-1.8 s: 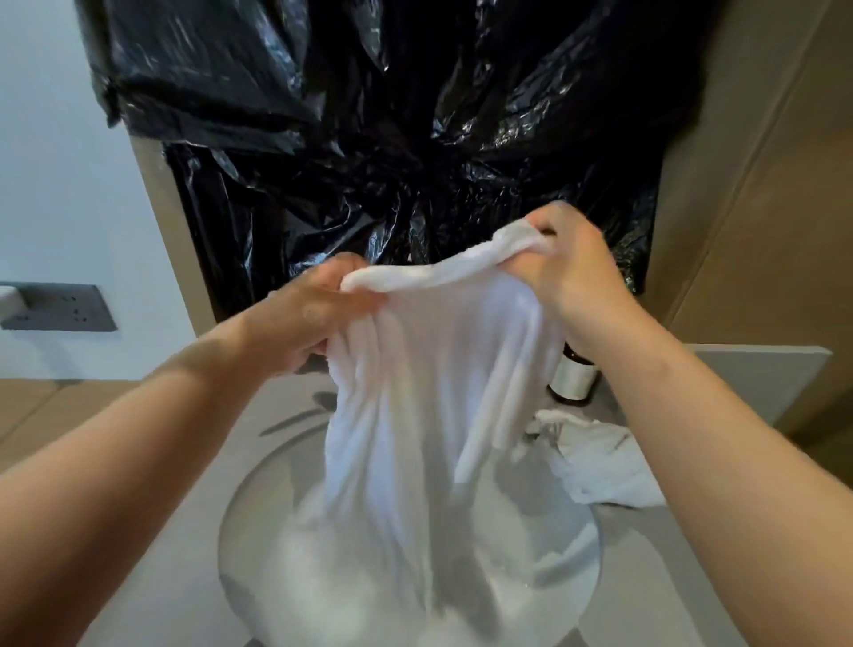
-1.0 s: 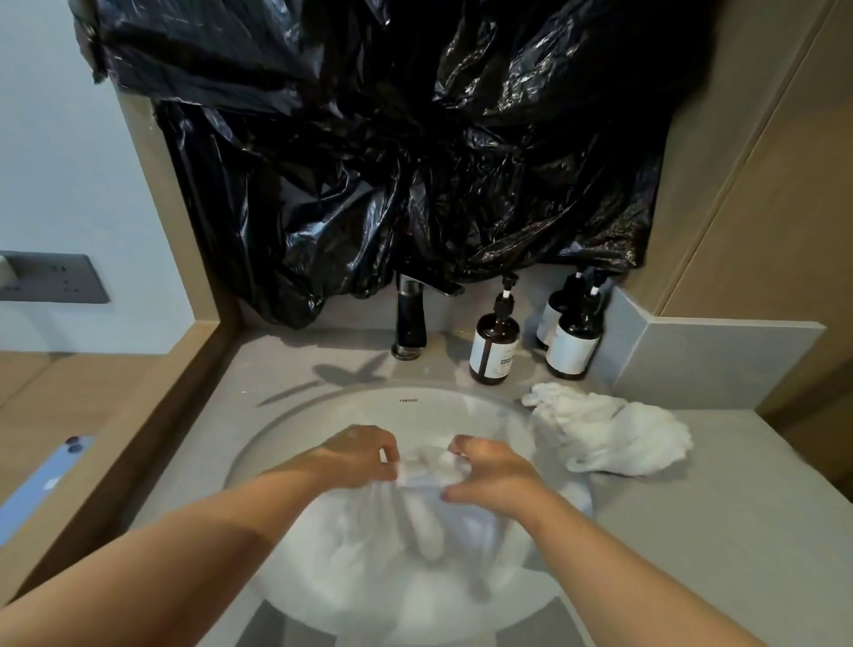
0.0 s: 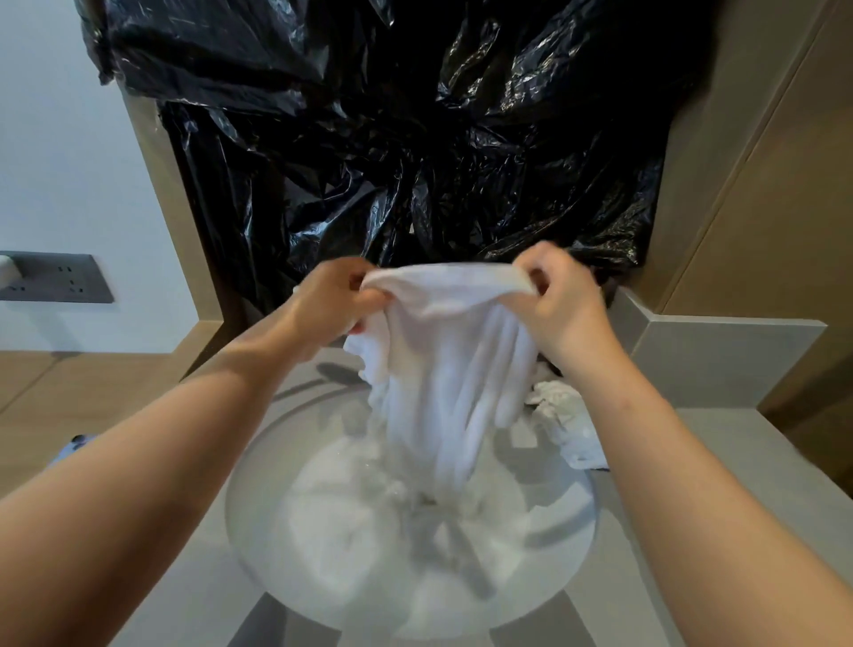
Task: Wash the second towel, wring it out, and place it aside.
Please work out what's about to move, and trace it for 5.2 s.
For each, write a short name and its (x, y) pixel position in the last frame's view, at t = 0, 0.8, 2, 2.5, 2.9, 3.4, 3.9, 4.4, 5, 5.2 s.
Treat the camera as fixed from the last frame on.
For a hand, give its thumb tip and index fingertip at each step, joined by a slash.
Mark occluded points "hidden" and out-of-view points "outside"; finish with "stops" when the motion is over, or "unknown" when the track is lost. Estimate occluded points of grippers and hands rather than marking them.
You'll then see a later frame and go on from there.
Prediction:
white towel: (440, 367) (432, 396) (415, 461) (448, 408) (423, 412) (426, 427) (427, 342) (408, 421) (420, 479) (430, 461)
left hand: (384, 292)/(385, 292) (412, 350)/(412, 316) (454, 414)/(460, 374) (443, 420)/(435, 393) (425, 360)/(430, 311) (406, 331)/(413, 346) (434, 413)/(419, 383) (407, 389)/(414, 327) (436, 397)/(419, 383) (444, 410)/(427, 413)
right hand: (502, 289)/(506, 283) (441, 351)/(442, 362) (436, 441)/(438, 362) (471, 353)/(468, 315) (454, 443)/(463, 407) (400, 365)/(430, 341) (417, 281)/(448, 269) (469, 448)/(499, 398) (429, 429)/(412, 430) (437, 415)/(422, 425)

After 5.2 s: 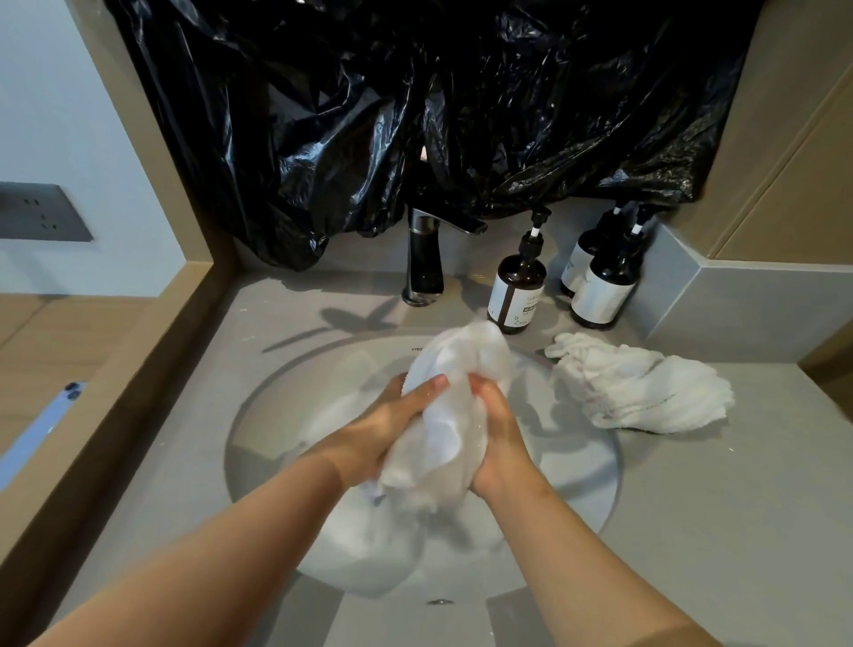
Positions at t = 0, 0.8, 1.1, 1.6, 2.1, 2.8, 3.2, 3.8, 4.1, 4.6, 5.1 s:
white towel: (443, 420) (444, 406) (445, 400) (442, 388) (421, 365) (440, 432) (431, 396) (401, 413) (406, 404) (430, 373) (440, 404)

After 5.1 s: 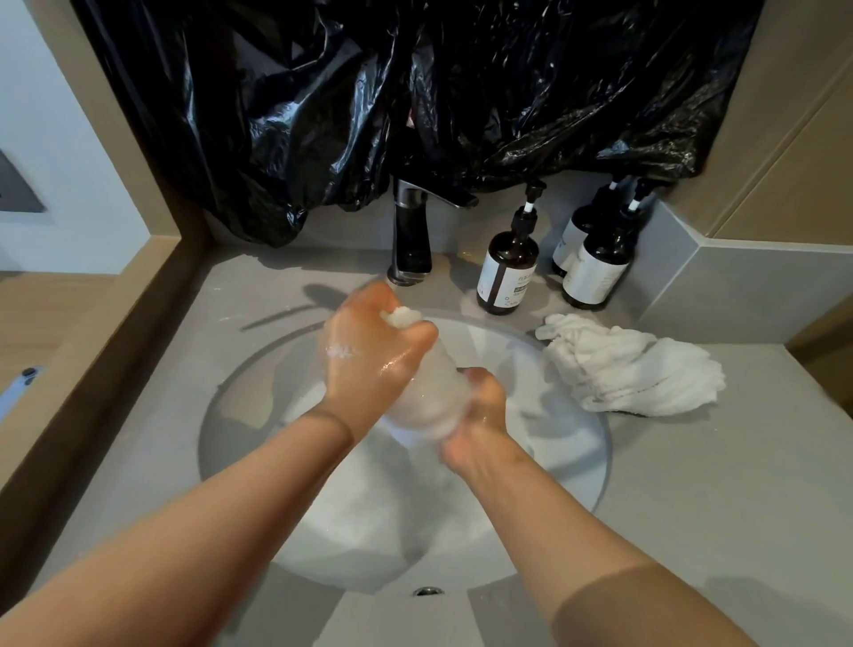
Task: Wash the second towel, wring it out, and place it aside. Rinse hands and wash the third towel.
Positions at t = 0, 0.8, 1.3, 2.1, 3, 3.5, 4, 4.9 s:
white towel: (429, 390) (643, 402) (649, 431) (656, 428) stops
chrome faucet lever: (444, 191) (444, 191) (444, 191) (444, 191) (444, 191) (444, 191) (430, 174) (430, 175)
left hand: (422, 325)/(397, 326) (600, 346)/(589, 323) (619, 393)/(601, 361) (366, 469)/(368, 419) (369, 449)/(370, 400) (367, 430)/(373, 384) (383, 363)/(383, 334) (357, 376)/(358, 350)
right hand: (451, 383)/(457, 384) (691, 367)/(711, 378) (702, 396)/(692, 383) (405, 472)/(406, 427) (427, 402)/(421, 412) (459, 247)/(462, 264) (456, 180)/(447, 182) (382, 316)/(400, 338)

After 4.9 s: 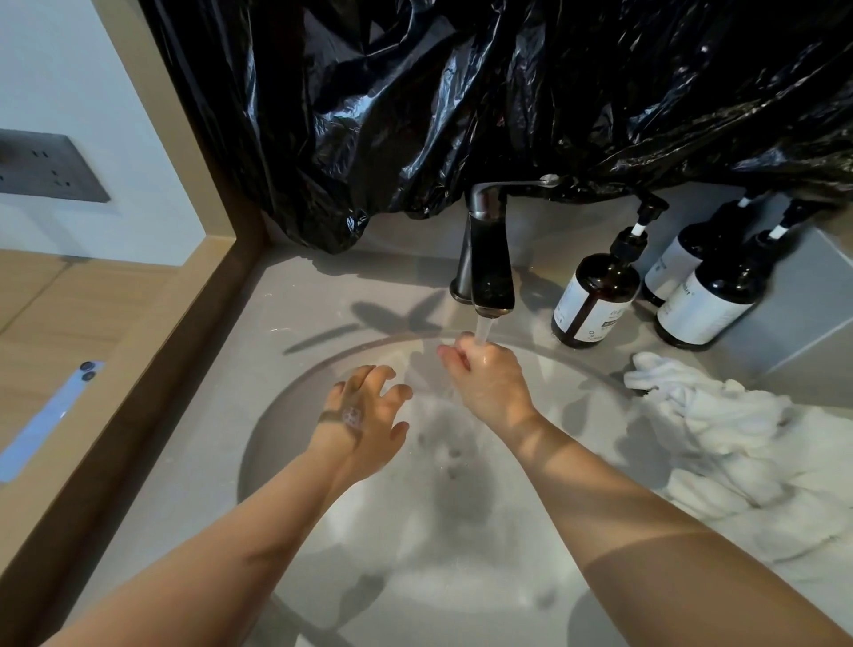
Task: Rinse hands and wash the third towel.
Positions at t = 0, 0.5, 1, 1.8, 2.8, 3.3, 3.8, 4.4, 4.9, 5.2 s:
white towel: (766, 514) (766, 514) (766, 514) (720, 494) (570, 406) (608, 392) (641, 307) (621, 409) (635, 434) (665, 446)
left hand: (410, 407)/(412, 375) (421, 414)/(426, 379) (504, 420)/(515, 381) (771, 499)/(734, 452) (572, 387)/(549, 350) (679, 433)/(651, 305) (616, 207)/(660, 155) unknown
right hand: (443, 344)/(464, 373) (466, 388)/(480, 406) (540, 415)/(524, 411) (762, 547)/(824, 480) (717, 384)/(700, 370) (806, 246)/(675, 243) unknown

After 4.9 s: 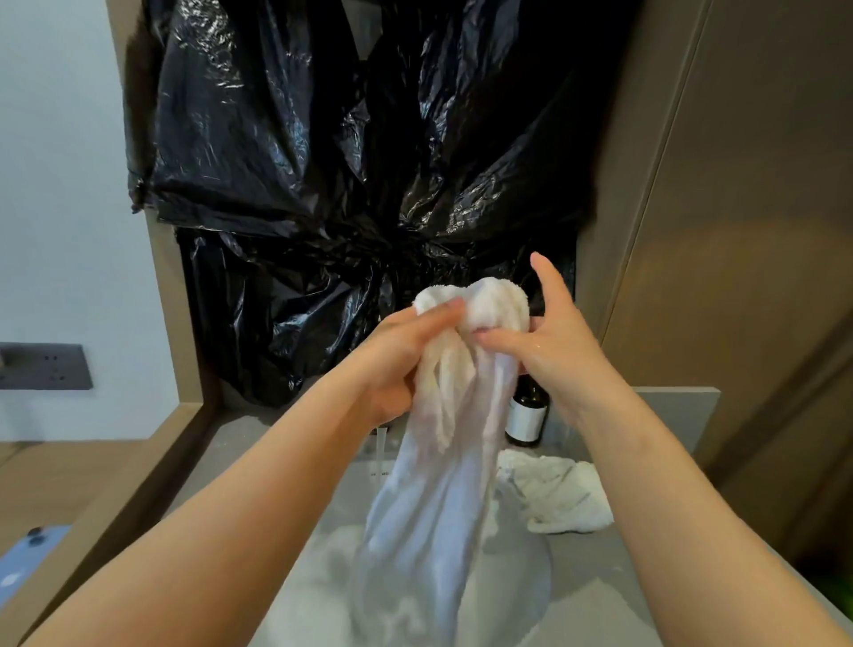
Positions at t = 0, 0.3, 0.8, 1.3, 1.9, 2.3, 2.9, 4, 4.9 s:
white towel: (440, 454) (457, 460) (433, 529) (448, 495) (395, 495) (386, 526) (482, 490) (384, 525) (387, 531)
left hand: (466, 306)/(477, 317) (420, 297)/(433, 302) (403, 347)/(381, 351) (434, 438)/(417, 399) (359, 405)/(374, 414) (379, 418)/(401, 431) (342, 511)/(350, 512) (351, 473)/(381, 493) (363, 467)/(383, 484)
right hand: (468, 333)/(526, 248) (542, 286)/(544, 261) (472, 450)/(474, 403) (451, 366)/(457, 347) (449, 433)/(468, 427) (373, 520)/(383, 444) (512, 422)/(497, 414) (394, 433)/(391, 469) (407, 455)/(401, 470)

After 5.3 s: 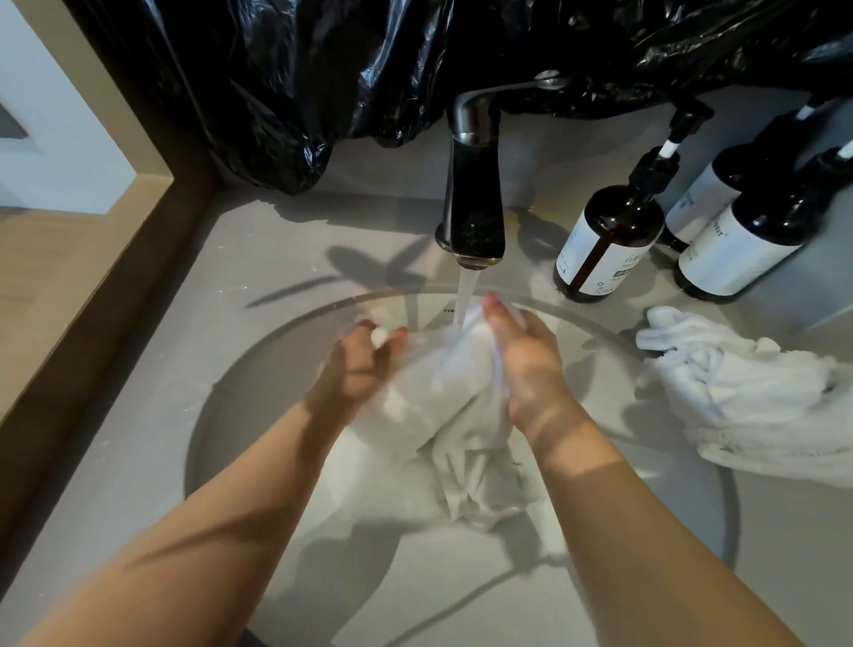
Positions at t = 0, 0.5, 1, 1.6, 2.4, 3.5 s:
left hand: (417, 321)/(398, 334) (436, 339)/(416, 340) (456, 349)/(462, 339) (426, 307)/(442, 323) (415, 308)/(446, 333) (404, 315)/(436, 328)
right hand: (483, 294)/(486, 307) (456, 337)/(474, 342) (438, 388)/(446, 346) (470, 324)/(461, 308) (467, 330)/(495, 335) (407, 342)/(428, 312)

